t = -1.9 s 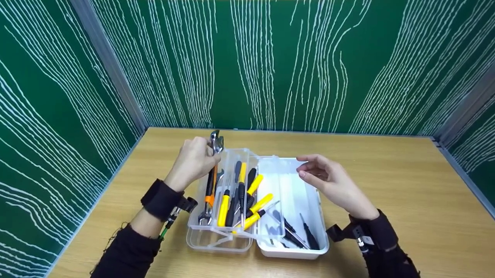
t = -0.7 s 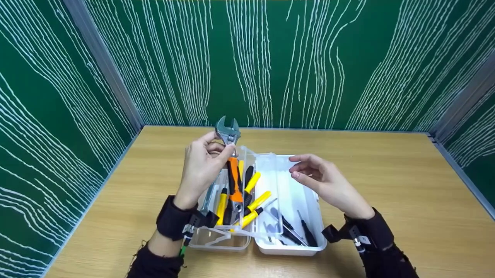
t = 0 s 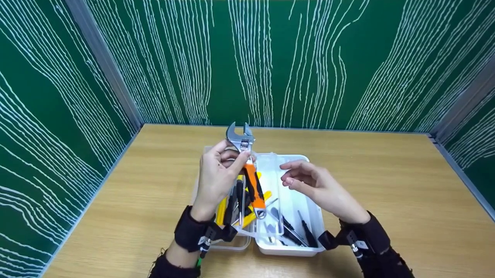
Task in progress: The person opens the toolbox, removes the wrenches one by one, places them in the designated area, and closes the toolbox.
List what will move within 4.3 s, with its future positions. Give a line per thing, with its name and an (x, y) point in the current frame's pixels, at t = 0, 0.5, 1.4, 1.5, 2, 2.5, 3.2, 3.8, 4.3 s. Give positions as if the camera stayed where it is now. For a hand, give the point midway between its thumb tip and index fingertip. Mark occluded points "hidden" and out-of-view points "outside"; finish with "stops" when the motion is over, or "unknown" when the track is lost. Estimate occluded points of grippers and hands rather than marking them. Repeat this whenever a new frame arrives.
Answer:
adjustable wrench with orange and black handle: (251, 171) (259, 175) (270, 180) (270, 180) (270, 177) (272, 176) (288, 171) (313, 170) (326, 174)
left hand: (257, 147) (264, 151) (276, 155) (276, 155) (275, 153) (274, 152) (261, 151) (248, 151) (241, 150)
right hand: (293, 175) (283, 184) (280, 195) (280, 195) (280, 193) (283, 189) (299, 183) (322, 181) (334, 182)

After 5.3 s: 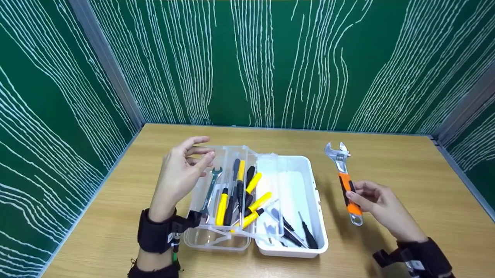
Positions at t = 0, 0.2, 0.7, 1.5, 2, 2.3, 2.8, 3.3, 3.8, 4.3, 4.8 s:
adjustable wrench with orange and black handle: (346, 184) (354, 188) (362, 190) (368, 197) (362, 199) stops
left hand: (222, 146) (219, 145) (214, 145) (207, 144) (206, 144) (207, 144) (208, 145) (216, 151) (227, 159) (227, 170) (226, 174)
right hand: (355, 189) (359, 194) (365, 200) (369, 205) (372, 208) (373, 209) (374, 207) (372, 196) (348, 182) (329, 175) (311, 170)

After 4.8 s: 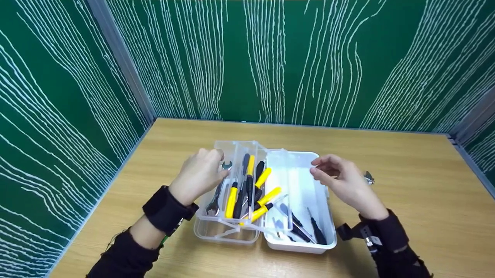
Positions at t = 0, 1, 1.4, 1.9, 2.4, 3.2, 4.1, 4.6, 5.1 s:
silver open-ended wrench: (219, 188) (219, 189) (219, 188) (219, 188) (217, 188) (214, 186) (211, 184) (214, 176) (216, 166)
left hand: (236, 168) (237, 165) (239, 165) (239, 162) (240, 163) (237, 166) (234, 165) (228, 157) (230, 143)
right hand: (321, 167) (298, 165) (295, 165) (292, 164) (291, 164) (293, 164) (285, 168) (284, 173) (288, 178)

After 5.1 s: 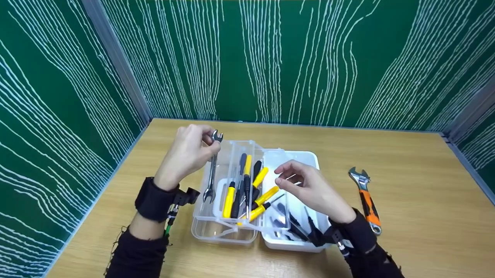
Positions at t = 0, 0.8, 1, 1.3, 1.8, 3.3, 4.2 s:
silver open-ended wrench: (213, 166) (224, 166) (230, 171) (236, 172) (247, 174) (272, 180) (279, 181)
left hand: (227, 143) (235, 141) (240, 143) (246, 144) (255, 145) (281, 153) (288, 157)
right hand: (285, 177) (292, 181) (292, 183) (292, 183) (293, 182) (282, 189) (287, 189)

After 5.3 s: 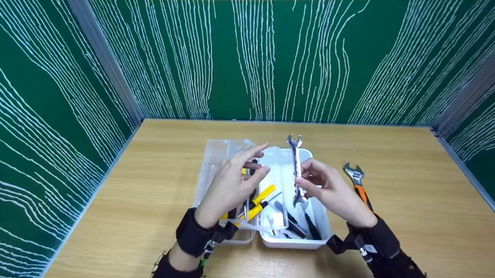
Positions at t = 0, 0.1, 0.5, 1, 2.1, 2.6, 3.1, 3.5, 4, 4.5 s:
silver open-ended wrench: (298, 171) (303, 170) (322, 169) (341, 172) (369, 180) (376, 185) (381, 192) (383, 195) stops
left hand: (278, 155) (276, 156) (266, 159) (258, 160) (238, 163) (233, 163) (230, 162) (228, 161) (226, 160) (223, 160)
right hand: (305, 178) (310, 177) (329, 176) (348, 176) (375, 181) (382, 186) (389, 193) (393, 196) (394, 199) (395, 199)

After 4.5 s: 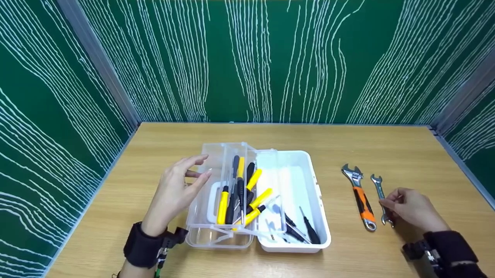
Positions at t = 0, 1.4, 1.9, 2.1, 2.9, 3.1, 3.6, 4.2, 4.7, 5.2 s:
white toolbox with clear hinged lid and trays: (254, 197) (254, 197) (254, 197) (255, 197) (250, 193) (251, 193) (254, 192) (259, 191) (270, 191) (280, 192)
left hand: (219, 164) (199, 207) (203, 219) (204, 217) (200, 196) (201, 191) (209, 182) (225, 178) (251, 183) (284, 197)
right hand: (395, 200) (325, 179) (323, 181) stops

